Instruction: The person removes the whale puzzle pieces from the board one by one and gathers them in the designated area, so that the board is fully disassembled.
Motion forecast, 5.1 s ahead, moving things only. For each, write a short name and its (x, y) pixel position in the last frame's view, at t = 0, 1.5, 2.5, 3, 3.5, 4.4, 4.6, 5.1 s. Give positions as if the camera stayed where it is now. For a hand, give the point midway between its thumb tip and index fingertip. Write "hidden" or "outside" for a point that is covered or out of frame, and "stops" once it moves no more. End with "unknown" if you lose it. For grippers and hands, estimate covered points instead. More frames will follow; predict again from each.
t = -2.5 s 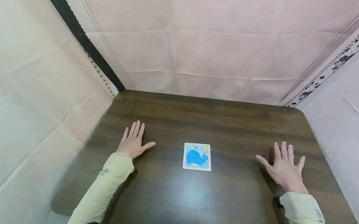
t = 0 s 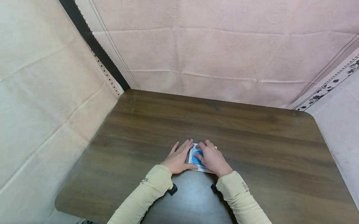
light blue corner puzzle piece with whale head: (195, 149) (195, 148) (195, 148) (195, 148) (195, 148) (195, 148) (195, 149) (218, 149)
right hand: (194, 152) (195, 151) (195, 151) (195, 151) (195, 150) (196, 148) (196, 147) (219, 146)

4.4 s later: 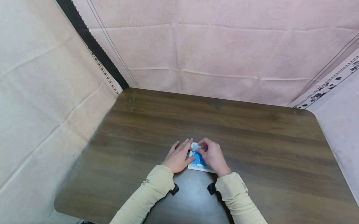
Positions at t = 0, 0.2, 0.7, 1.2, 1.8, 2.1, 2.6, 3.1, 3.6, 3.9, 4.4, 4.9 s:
light blue corner puzzle piece with whale head: (195, 148) (196, 148) (219, 148) (240, 153) stops
right hand: (196, 148) (197, 147) (219, 146) (241, 150) (240, 151) (240, 151) (240, 152) (241, 152) (242, 150) (238, 147) (207, 149) (203, 150)

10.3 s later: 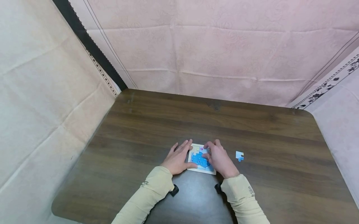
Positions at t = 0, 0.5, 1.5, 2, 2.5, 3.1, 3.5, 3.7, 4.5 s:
blue edge puzzle piece with pink mark: (203, 150) (203, 150) (204, 150) (204, 150) (212, 148) (253, 158) stops
right hand: (202, 153) (202, 152) (202, 152) (203, 151) (212, 147) (254, 156) stops

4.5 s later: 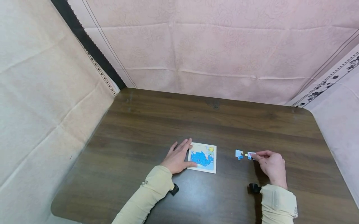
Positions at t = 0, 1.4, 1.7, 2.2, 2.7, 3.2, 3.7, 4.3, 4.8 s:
right hand: (253, 155) (253, 155) (253, 153) (248, 147) (219, 150) (212, 153) stops

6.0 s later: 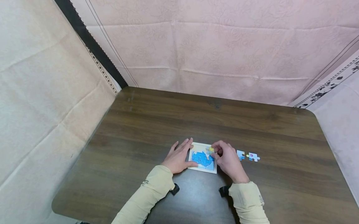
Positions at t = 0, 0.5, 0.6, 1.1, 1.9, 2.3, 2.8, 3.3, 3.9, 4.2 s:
corner puzzle piece with yellow sun: (211, 150) (215, 147) (217, 147) (253, 150) (266, 158) stops
right hand: (210, 152) (216, 147) (219, 147) (254, 148) (269, 156) stops

